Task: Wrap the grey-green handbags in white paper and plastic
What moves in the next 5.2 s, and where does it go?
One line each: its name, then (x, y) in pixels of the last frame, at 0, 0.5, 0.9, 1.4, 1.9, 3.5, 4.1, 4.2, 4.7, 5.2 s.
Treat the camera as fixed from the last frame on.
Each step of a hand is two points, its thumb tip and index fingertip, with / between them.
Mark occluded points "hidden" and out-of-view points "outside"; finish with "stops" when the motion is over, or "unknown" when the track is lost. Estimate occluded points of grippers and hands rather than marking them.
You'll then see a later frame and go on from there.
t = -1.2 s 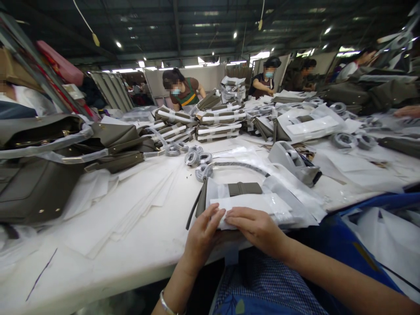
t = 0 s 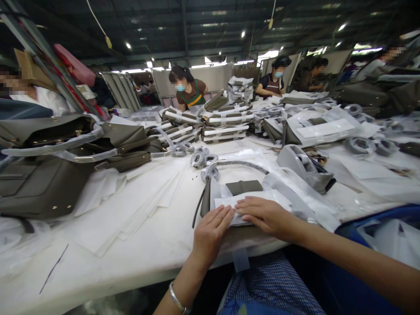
translucent plastic wrapping strip: (230, 210) (238, 230) (241, 250) (243, 234) (231, 209) (227, 207) stops
piece of clear tape: hidden hidden hidden hidden hidden hidden (341, 179) (337, 183) (342, 194) (306, 212)
left hand: (228, 222)/(236, 210) (226, 222)/(236, 210) (227, 221)/(237, 209) (227, 226)/(237, 212) (227, 226)/(232, 219) (219, 223)/(232, 208) stops
right hand: (244, 219)/(234, 214) (248, 251)/(235, 247) (256, 274)/(238, 270) (255, 233)/(240, 233) (230, 202)/(232, 201) (311, 157)/(312, 164) (353, 178)/(345, 181) (352, 183)/(344, 185) (348, 194)/(347, 196) (317, 210)/(303, 213)

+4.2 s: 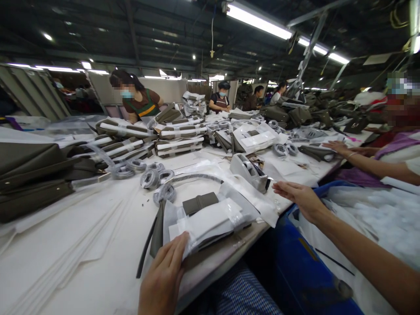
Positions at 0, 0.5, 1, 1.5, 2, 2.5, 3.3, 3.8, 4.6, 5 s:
piece of clear tape: (270, 185) (276, 192) (250, 222) (204, 230) (188, 244) (188, 245) (188, 229) (188, 227) (186, 225) (184, 224)
left hand: (176, 259)/(187, 234) (177, 259)/(188, 234) (175, 257)/(186, 235) (176, 255)/(186, 236) (183, 253)/(184, 237) (183, 253)/(184, 237) (182, 252)/(184, 236) (184, 256)/(188, 239) stops
right hand: (278, 183)/(275, 186) (279, 191)/(278, 193) (257, 220)/(248, 224) (205, 230)/(207, 241) (189, 250)/(192, 245) (185, 259)/(195, 254) (189, 230)/(189, 225) (188, 229)/(187, 223) (186, 225)/(184, 220) (188, 221)/(184, 221)

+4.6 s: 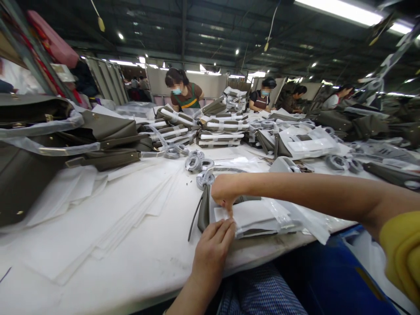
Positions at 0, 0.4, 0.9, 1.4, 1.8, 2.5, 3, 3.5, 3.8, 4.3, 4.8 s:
piece of clear tape: (229, 211) (228, 210) (228, 208) (227, 205) (226, 203) (226, 199) (225, 199) (227, 205) stops
right hand: (231, 211)/(227, 206) (232, 208)/(227, 206) (232, 203)/(227, 205) (228, 195)/(225, 200) (227, 196)/(225, 193) (225, 196)/(222, 192) (224, 193)/(223, 193) (229, 201)/(222, 201) (228, 199)/(224, 201) (227, 198)/(222, 200) (223, 198)/(219, 196)

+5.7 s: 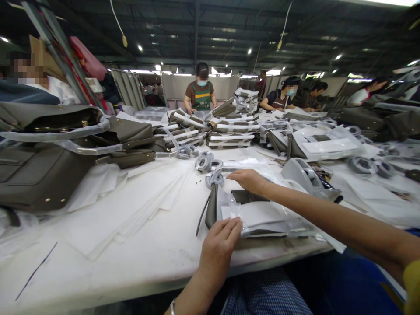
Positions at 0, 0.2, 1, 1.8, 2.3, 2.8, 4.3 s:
right hand: (232, 179)/(226, 181) (230, 190)/(230, 191) (232, 196)/(232, 196) (230, 196)/(232, 197) (235, 199)/(228, 201) (234, 197)/(230, 200) (236, 182)/(233, 178)

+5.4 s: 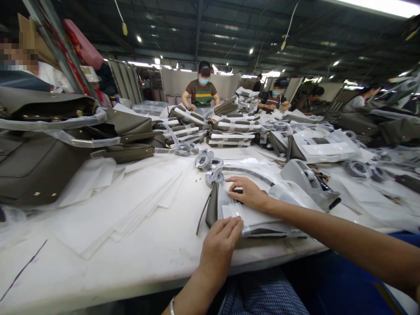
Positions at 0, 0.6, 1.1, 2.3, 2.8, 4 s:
right hand: (229, 193)/(231, 196) (226, 193)/(224, 191) (235, 212)/(223, 186) (231, 198)/(232, 198) (228, 195)/(229, 192) (228, 198)/(226, 193)

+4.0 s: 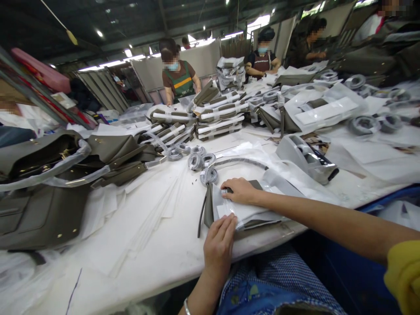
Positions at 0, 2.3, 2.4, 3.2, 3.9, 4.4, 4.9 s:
grey-green handbag wrapped in white paper: (248, 208) (233, 201) (233, 203) (250, 232) (240, 223) (244, 231) (254, 234)
translucent plastic wrapping strip: (229, 208) (236, 207) (238, 200) (254, 254) (240, 242) (250, 255) (261, 254)
coiled strap wrapped in plastic: (209, 177) (211, 168) (216, 160) (226, 165) (243, 174) (220, 169) (222, 156)
left hand: (228, 231)/(238, 216) (221, 181)/(218, 175) (219, 173)/(218, 169) unknown
right hand: (223, 196)/(221, 190) (265, 221)/(256, 210) (266, 212)/(256, 198) (285, 181)/(265, 162) (250, 194)/(244, 188) (239, 189)/(219, 183) (255, 166)/(228, 176)

